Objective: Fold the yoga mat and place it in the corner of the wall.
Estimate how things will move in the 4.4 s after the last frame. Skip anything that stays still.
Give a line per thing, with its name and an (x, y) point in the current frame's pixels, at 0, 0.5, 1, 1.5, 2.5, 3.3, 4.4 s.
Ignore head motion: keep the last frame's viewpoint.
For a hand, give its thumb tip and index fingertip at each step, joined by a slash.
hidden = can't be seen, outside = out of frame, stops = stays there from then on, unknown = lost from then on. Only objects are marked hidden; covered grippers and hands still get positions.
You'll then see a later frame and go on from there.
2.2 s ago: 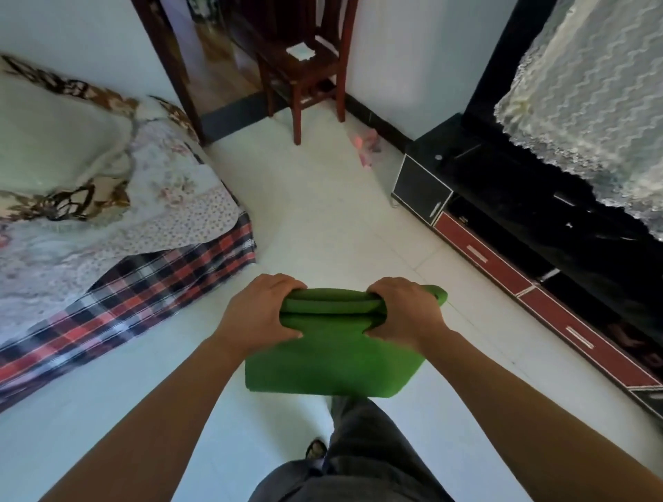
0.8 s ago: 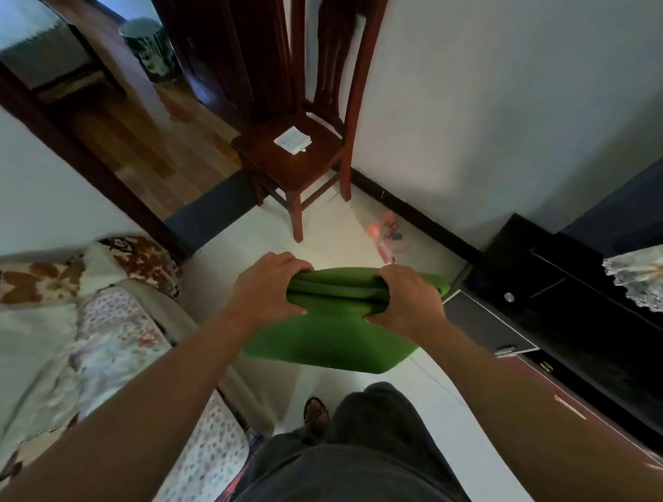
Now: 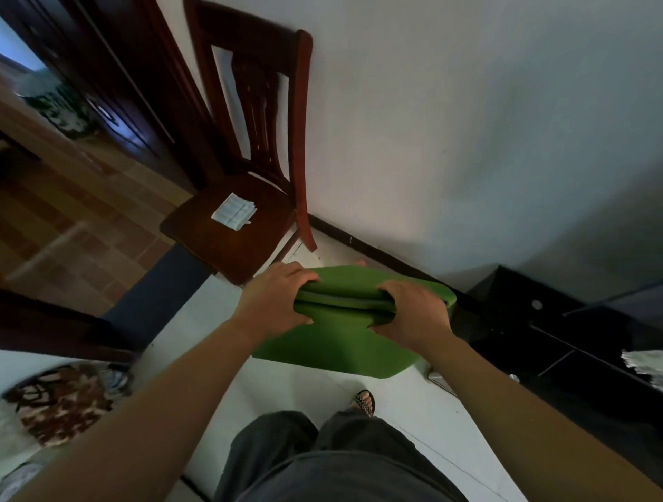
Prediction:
folded green yoga mat: (347, 322) (350, 308) (337, 298) (350, 296) (351, 288) (367, 299) (358, 307)
left hand: (314, 318)/(316, 275) (320, 268)/(333, 231) (309, 243)/(326, 215) (347, 259)/(350, 232) (368, 262)/(370, 242) (374, 296)/(376, 283) (359, 306)/(361, 295)
right hand: (369, 322)/(374, 294) (363, 279)/(372, 266) (342, 267)/(353, 262) (357, 279)/(368, 273) (375, 286)/(386, 282) (392, 297)/(401, 283) (372, 310)/(379, 294)

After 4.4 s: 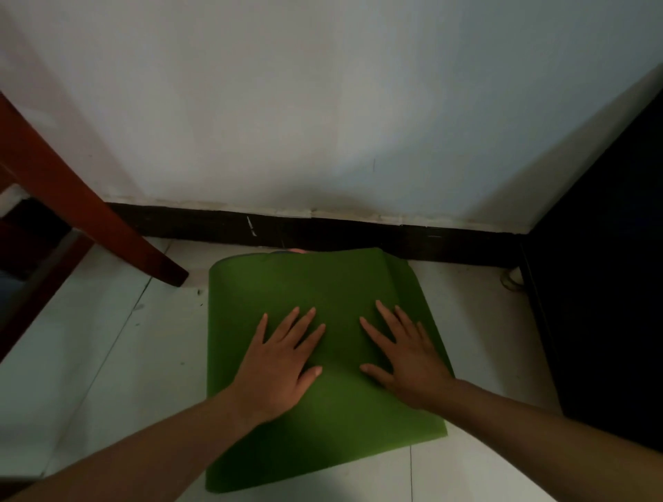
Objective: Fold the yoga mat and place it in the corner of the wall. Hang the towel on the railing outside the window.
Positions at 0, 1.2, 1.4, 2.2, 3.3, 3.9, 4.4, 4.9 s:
folded green yoga mat: (321, 362) (326, 349) (326, 349) (326, 349) (326, 349) hidden hidden hidden
left hand: (319, 370)/(315, 335) (299, 321)/(299, 269) (280, 214)/(286, 152) unknown
right hand: (361, 367)/(360, 313) (366, 339)/(385, 288) (452, 286)/(453, 216) unknown

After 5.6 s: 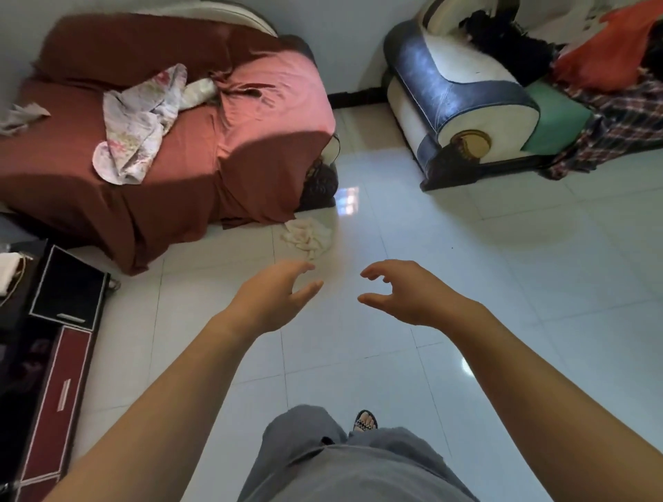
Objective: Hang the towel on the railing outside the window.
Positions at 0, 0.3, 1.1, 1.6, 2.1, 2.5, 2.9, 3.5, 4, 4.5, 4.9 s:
cream towel: (307, 237) (307, 237) (307, 237) (307, 237) (312, 239) (311, 195) (292, 104) (277, 91) (302, 118) (338, 93) (370, 79)
left hand: (322, 279)/(315, 261) (295, 221)/(287, 209) (279, 153)/(276, 154) (304, 220)/(300, 215) (307, 229)/(305, 229) (301, 167)/(300, 167) (276, 38)/(275, 43) (257, 1)/(254, 5) (273, 17)/(270, 17) outside outside
right hand: (357, 294)/(359, 269) (334, 216)/(334, 202) (305, 152)/(306, 151) (314, 216)/(312, 209) (319, 227)/(319, 226) (317, 171)/(318, 172) (287, 57)/(292, 49) (266, 11)/(267, 7) (291, 21)/(294, 20) outside outside

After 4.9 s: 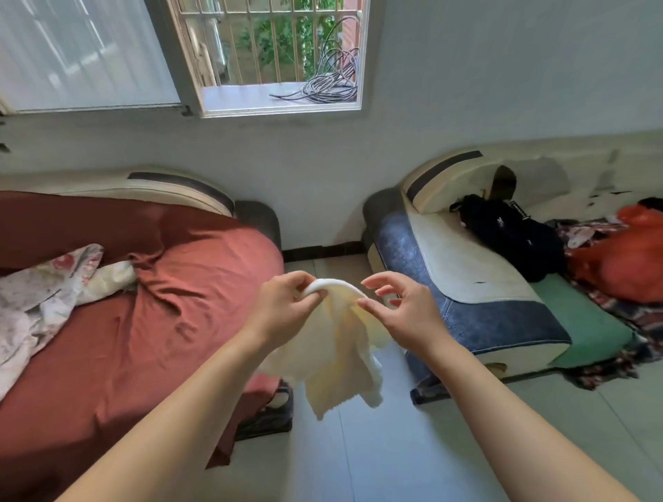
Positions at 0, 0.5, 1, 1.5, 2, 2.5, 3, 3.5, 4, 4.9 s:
cream towel: (331, 344) (341, 276) (330, 216) (320, 247) (320, 247) (320, 247) (311, 237) (337, 110) (363, 55) (302, 1)
left hand: (322, 291)/(320, 297) (344, 183)/(349, 190) (314, 117)/(317, 121) (322, 176)/(319, 171) (323, 221)/(321, 219) (310, 274)/(308, 271) (311, 259)/(308, 254) (334, 164)/(330, 159) (329, 95)/(332, 90) (299, 15)/(296, 6)
right hand: (357, 300)/(362, 288) (352, 243)/(355, 214) (337, 123)/(340, 126) (335, 158)/(334, 154) (336, 219)/(335, 217) (312, 274)/(313, 269) (317, 253)/(317, 253) (342, 135)/(344, 134) (367, 88)/(367, 87) (304, 15)/(303, 11)

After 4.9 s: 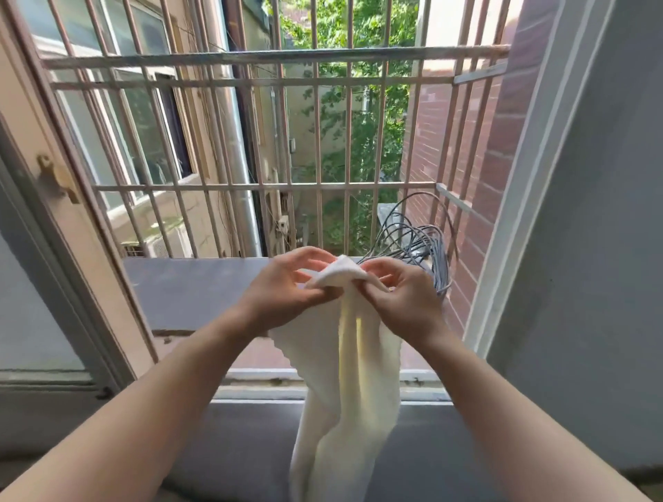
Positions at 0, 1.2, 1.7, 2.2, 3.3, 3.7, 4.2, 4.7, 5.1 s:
cream towel: (344, 373) (341, 143) (340, 105) (338, 72) (331, 79) (333, 74) (325, 80) (325, 81) (332, 84)
left hand: (341, 291)/(338, 263) (314, 67)/(321, 61) (313, 64)/(319, 28) (310, 8)/outside (308, 41)/(308, 49) (306, 34)/(305, 32) (301, 42)/(301, 40) (298, 59)/(299, 50) (300, 33)/(302, 31)
right hand: (355, 280)/(354, 275) (360, 71)/(359, 61) (358, 30)/(359, 24) outside (343, 45)/(347, 47) (351, 20)/(354, 21) (345, 43)/(347, 39) (356, 52)/(358, 47) (377, 32)/(376, 28)

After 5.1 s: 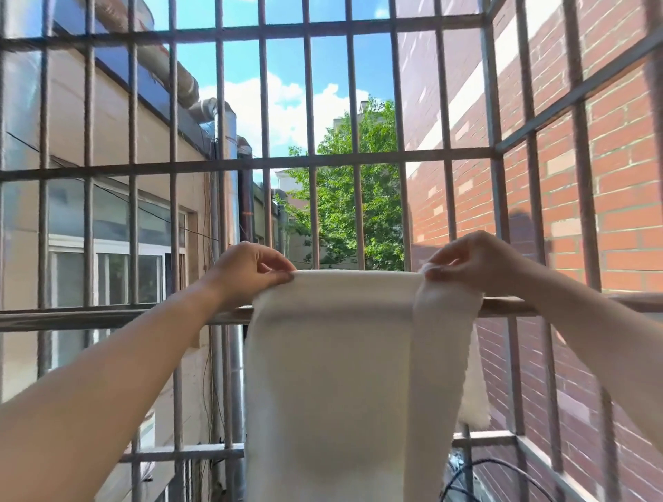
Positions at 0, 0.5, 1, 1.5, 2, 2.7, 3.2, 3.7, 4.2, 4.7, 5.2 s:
cream towel: (357, 385) (354, 399) (361, 402) (382, 393) (379, 399) (392, 397) (382, 405) (386, 429) (395, 477) outside outside
left hand: (293, 277)/(297, 274) (295, 292)/(296, 291) (318, 307)/(313, 303) (307, 285)/(308, 281) (313, 319)/(314, 305) (317, 324)/(317, 299) (310, 288)/(307, 290) (303, 312)/(302, 302) (298, 336)/(295, 311) outside unknown
right hand: (423, 274)/(424, 269) (400, 307)/(401, 297) (410, 312)/(419, 298) (432, 279)/(432, 265) (401, 305)/(396, 298) (386, 319)/(381, 300) (387, 292)/(391, 289) (392, 320)/(390, 298) (364, 349)/(365, 319) outside unknown

